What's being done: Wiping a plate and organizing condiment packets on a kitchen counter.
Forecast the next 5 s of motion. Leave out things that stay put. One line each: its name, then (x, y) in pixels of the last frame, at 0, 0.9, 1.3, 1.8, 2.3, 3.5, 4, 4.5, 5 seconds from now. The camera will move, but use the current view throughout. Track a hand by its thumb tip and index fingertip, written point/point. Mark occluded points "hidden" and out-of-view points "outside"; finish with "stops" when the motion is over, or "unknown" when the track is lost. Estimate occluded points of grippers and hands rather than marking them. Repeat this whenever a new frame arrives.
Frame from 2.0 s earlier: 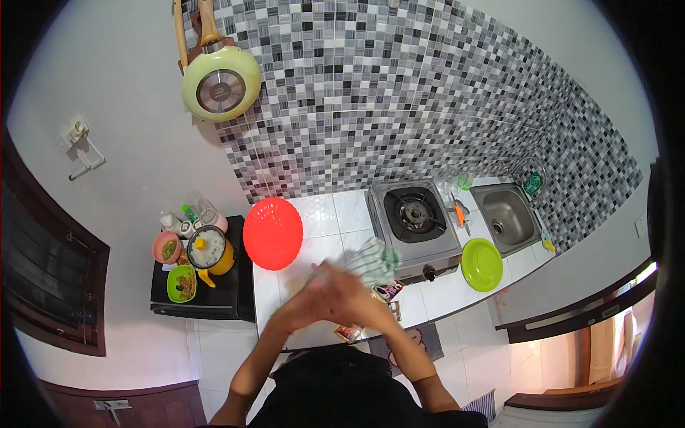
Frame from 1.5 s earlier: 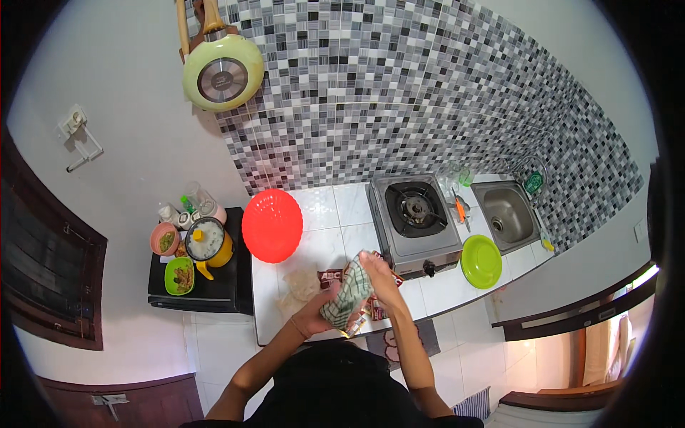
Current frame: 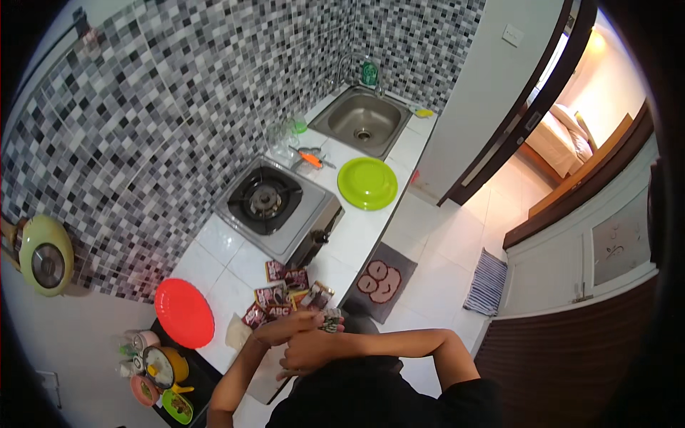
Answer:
green and white checkered cloth: (332, 320) (404, 71) (382, 75) (361, 84) hidden (292, 225) (284, 297) (301, 308) (302, 300)
left hand: (323, 321)/(337, 321) (424, 91)/(415, 90) (405, 103)/(395, 99) (374, 103)/(370, 102) (391, 108)/(392, 104) (298, 246)/(275, 237) (258, 324)/(237, 321) (250, 338)/(239, 330) (228, 334)/(224, 332)
right hand: (285, 375)/(301, 361) (389, 68)/(382, 72) (361, 61)/(379, 63) (351, 62)/(354, 70) (358, 65)/(363, 75) (290, 205)/(280, 185) (273, 296)/(265, 285) (292, 310)/(295, 287) (294, 302)/(297, 281)

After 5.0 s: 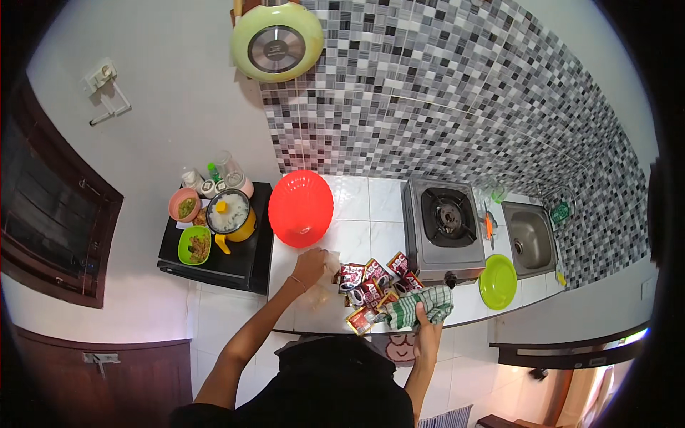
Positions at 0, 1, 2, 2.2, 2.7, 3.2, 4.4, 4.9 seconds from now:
green and white checkered cloth: (417, 307) (364, 267) (354, 255) stops
clear plastic bag of sugar: (326, 264) (296, 189) (296, 177) (303, 177) stops
left hand: (324, 263)/(323, 258) (282, 179)/(284, 182) (295, 165)/(296, 172) (300, 165)/(300, 170) (293, 195)/(287, 182) (289, 191)/(285, 177) (276, 195)/(271, 183) (296, 306)/(302, 279)
right hand: (420, 305)/(430, 293) (367, 275)/(380, 255) (302, 193)/(311, 166) (305, 190)/(310, 171) (306, 182)/(308, 169) (309, 183)/(312, 168) (328, 192)/(331, 183) (329, 307)/(316, 281)

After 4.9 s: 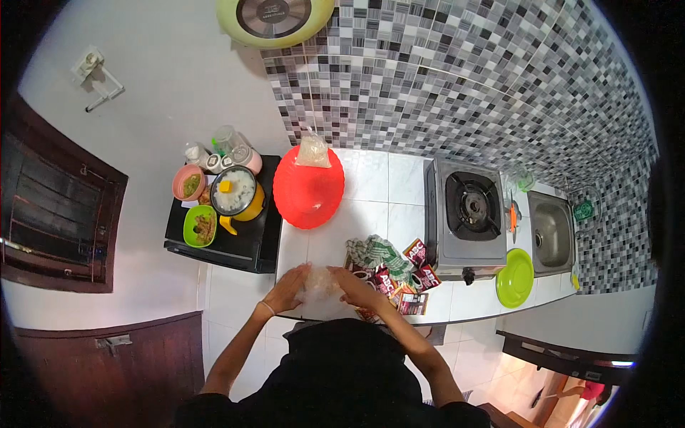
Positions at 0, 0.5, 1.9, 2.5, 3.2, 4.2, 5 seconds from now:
clear plastic bag of sugar: (319, 282) (323, 273) (311, 171) (315, 171) (314, 171) stops
left hand: (305, 294)/(311, 267) (313, 269)/(316, 265) (305, 173)/(304, 167) (313, 161)/(307, 155) (309, 172)/(304, 159) (304, 206)/(285, 186) (355, 251)/(359, 251)
right hand: (339, 296)/(327, 268) (332, 278)/(334, 264) (345, 224)/(342, 218) (352, 230)/(347, 222) (371, 237)/(365, 232) (399, 257)/(402, 249) (387, 262)/(383, 260)

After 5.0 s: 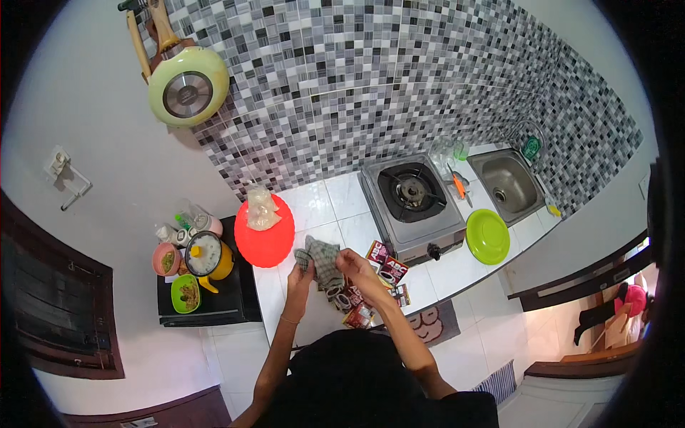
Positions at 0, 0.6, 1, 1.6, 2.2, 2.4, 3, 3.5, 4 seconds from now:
green and white checkered cloth: (322, 262) (316, 274) (293, 267) (272, 292) (267, 291) (261, 284) (281, 282) (283, 284) (270, 308)
left hand: (312, 263)/(316, 262) (255, 260)/(259, 253) (223, 272)/(223, 275) (215, 295)/(211, 275) (201, 313)/(189, 288) (198, 308)/(191, 289) (208, 304)/(204, 298) (193, 320)/(192, 312) (220, 364)/(219, 359)
right hand: (338, 259)/(336, 260) (387, 243)/(394, 244) (380, 228)/(391, 229) (351, 232)/(341, 240) (338, 235)/(332, 216) (340, 232)/(334, 217) (350, 225)/(346, 215) (344, 248)/(345, 236) (335, 275)/(329, 272)

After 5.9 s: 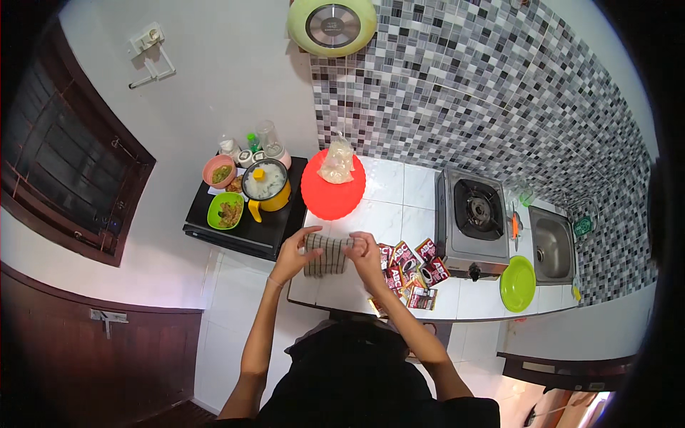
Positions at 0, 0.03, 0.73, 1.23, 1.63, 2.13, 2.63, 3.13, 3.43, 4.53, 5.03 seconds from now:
green and white checkered cloth: (327, 255) (329, 249) (331, 268) (308, 263) (350, 293) (443, 313) (457, 320) (444, 256) (455, 251) (424, 254) (396, 266)
dark red ABC coffee sachet: (379, 257) (379, 257) (379, 257) (379, 257) (379, 257) (377, 254) (385, 239) hidden hidden (425, 261) (408, 237)
left hand: (322, 251)/(320, 231) (324, 250)/(323, 229) (305, 300)/(301, 289) (288, 309)/(286, 300) (303, 280)/(304, 272) (375, 264)/(362, 253) (381, 243)/(377, 238) (426, 275)/(433, 254) (426, 291)/(441, 267) (414, 250)/(414, 233) (405, 239)/(379, 204)
right hand: (347, 248)/(350, 241) (346, 244)/(350, 234) (318, 281)/(330, 258) (306, 281)/(290, 264) (352, 290)/(347, 276) (450, 319)/(456, 317) (469, 318)/(463, 325) (423, 273)/(435, 245) (463, 260)/(455, 239) (447, 262)/(425, 242) (408, 262)/(398, 248)

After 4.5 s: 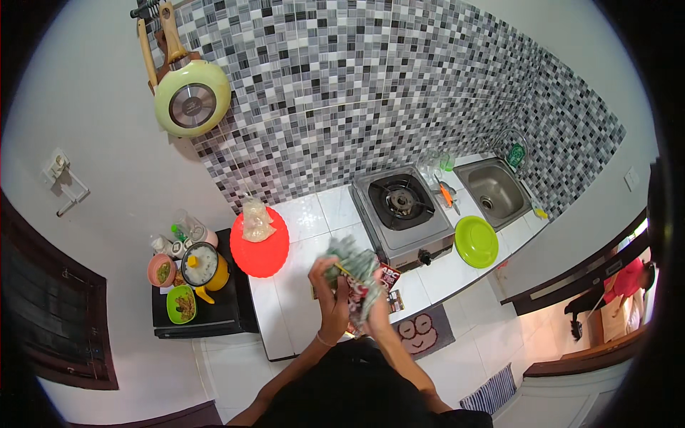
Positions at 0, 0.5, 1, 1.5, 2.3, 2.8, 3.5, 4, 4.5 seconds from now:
green and white checkered cloth: (356, 273) (339, 294) (321, 298) (370, 277) (365, 271) (373, 277) (398, 282) (387, 278) (343, 246)
dark red ABC coffee sachet: (351, 282) (327, 268) (293, 269) (250, 255) (252, 242) stops
dark red ABC coffee sachet: (328, 287) (328, 287) (328, 287) (328, 287) (328, 287) (328, 287) (331, 286) (322, 264) hidden
left hand: (340, 276)/(334, 260) (327, 270)/(294, 249) (292, 267)/(290, 263) (247, 258)/(248, 253) (244, 240)/(243, 234) (249, 243)/(245, 235) (330, 297)/(331, 276) (307, 263)/(321, 257) (323, 285)/(341, 265)
right hand: (379, 270)/(353, 261) (347, 286)/(336, 277) (321, 295)/(326, 289) (383, 258)/(377, 265) (379, 253)/(372, 260) (387, 258)/(380, 263) (415, 270)/(406, 272) (399, 274)/(397, 271) (336, 261)/(337, 229)

